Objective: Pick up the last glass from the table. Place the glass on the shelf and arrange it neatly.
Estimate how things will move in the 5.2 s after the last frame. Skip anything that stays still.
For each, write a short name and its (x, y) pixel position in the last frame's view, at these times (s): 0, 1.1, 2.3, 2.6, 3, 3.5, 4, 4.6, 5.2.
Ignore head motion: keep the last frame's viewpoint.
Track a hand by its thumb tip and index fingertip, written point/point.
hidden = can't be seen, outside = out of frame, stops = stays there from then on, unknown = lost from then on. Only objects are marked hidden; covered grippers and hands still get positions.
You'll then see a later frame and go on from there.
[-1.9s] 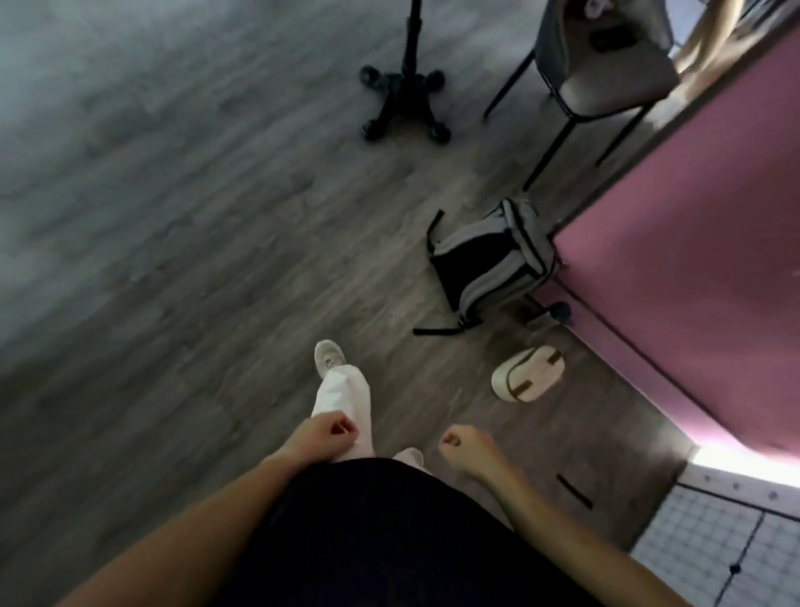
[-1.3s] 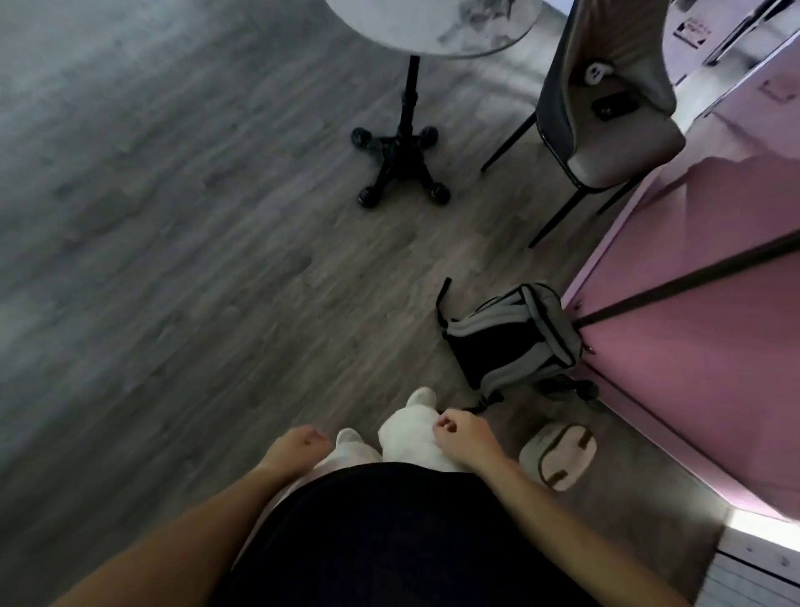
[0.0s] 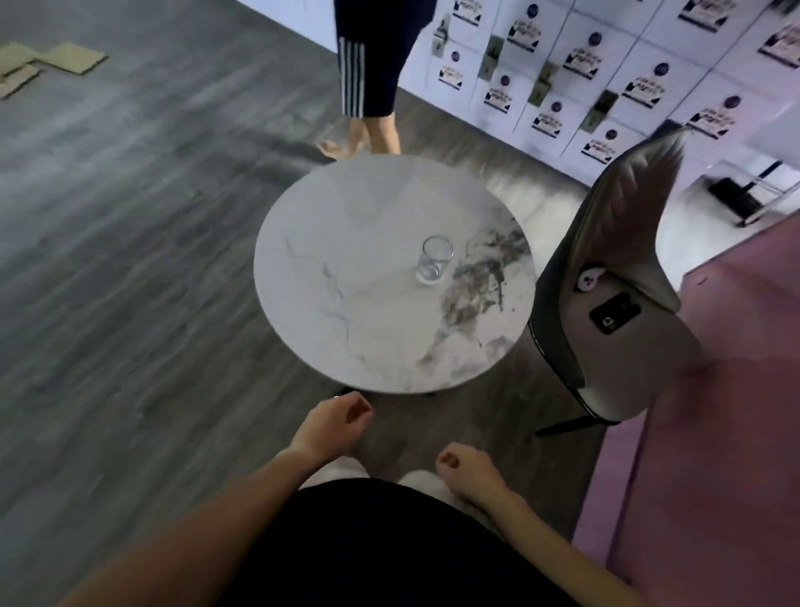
clear drinking glass: (434, 259) (434, 240) hidden hidden hidden hidden hidden hidden hidden
left hand: (368, 417)/(368, 419) (426, 276)/(414, 260) unknown
right hand: (443, 466)/(445, 479) (431, 267)/(431, 264) unknown

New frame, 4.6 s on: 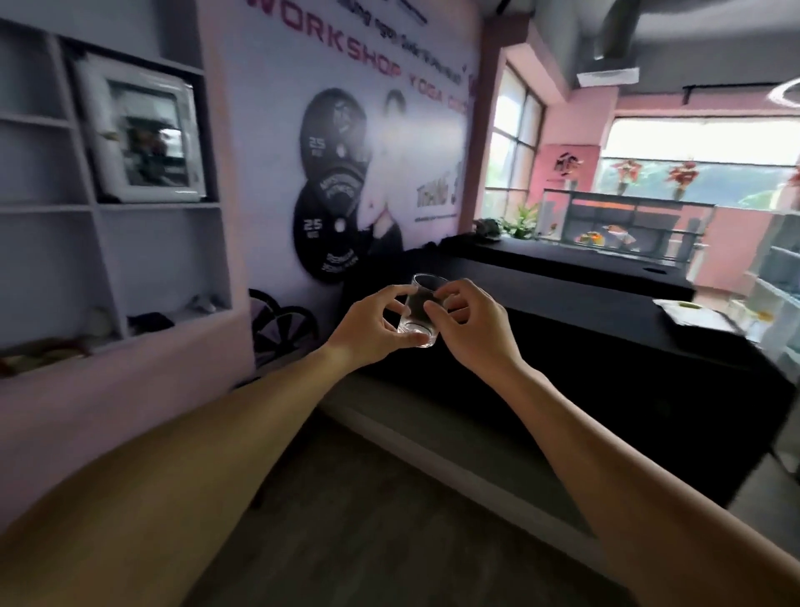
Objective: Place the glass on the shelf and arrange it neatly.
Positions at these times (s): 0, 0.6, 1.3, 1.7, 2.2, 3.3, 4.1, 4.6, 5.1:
clear drinking glass: (422, 309) (268, 255) (119, 217) (35, 197) outside outside stops
left hand: (431, 337)/(420, 288) (279, 274)/(263, 246) (133, 230)/(110, 209) (53, 215)/(29, 190) outside outside outside (4, 193)/outside (7, 197)/(2, 191)
right hand: (428, 305)/(433, 297) (273, 251)/(276, 248) (121, 212)/(125, 209) (41, 192)/(43, 190) outside outside outside (2, 174)/(3, 173) (7, 181)/(10, 180)

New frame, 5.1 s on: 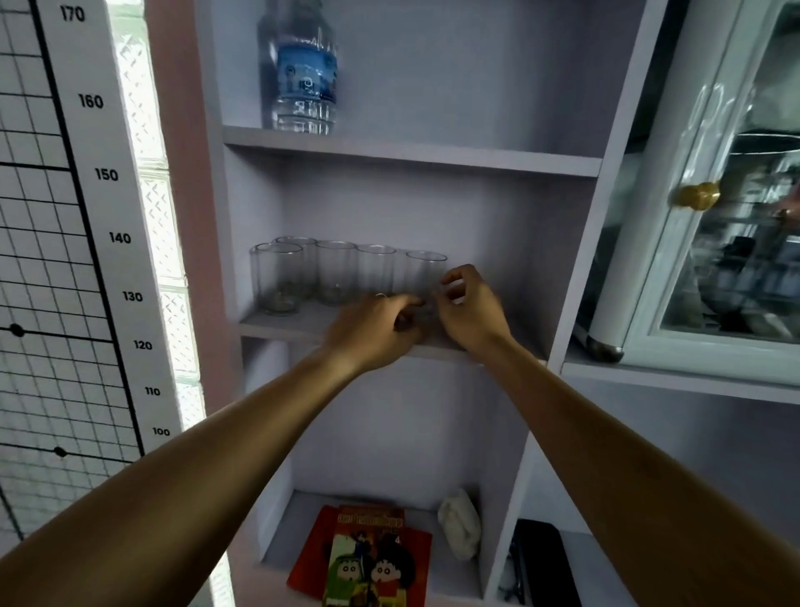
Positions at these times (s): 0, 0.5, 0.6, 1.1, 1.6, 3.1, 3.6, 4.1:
clear drinking glass: (279, 277) (279, 277) (279, 277) (293, 277) (328, 280) (450, 283) stops
left hand: (421, 322)/(423, 304) (414, 327)/(404, 322) (401, 327)/(394, 322) (284, 333)/(289, 320) (325, 324)/(323, 311) (396, 297)/(394, 270) (371, 295)/(356, 244) (346, 306)/(328, 275)
right hand: (438, 286)/(443, 282) (437, 300)/(429, 283) (437, 301)/(430, 292) (301, 279)/(296, 240) (328, 279)/(338, 273) (437, 303)/(459, 254) (417, 302)/(430, 250) (437, 301)/(488, 259)

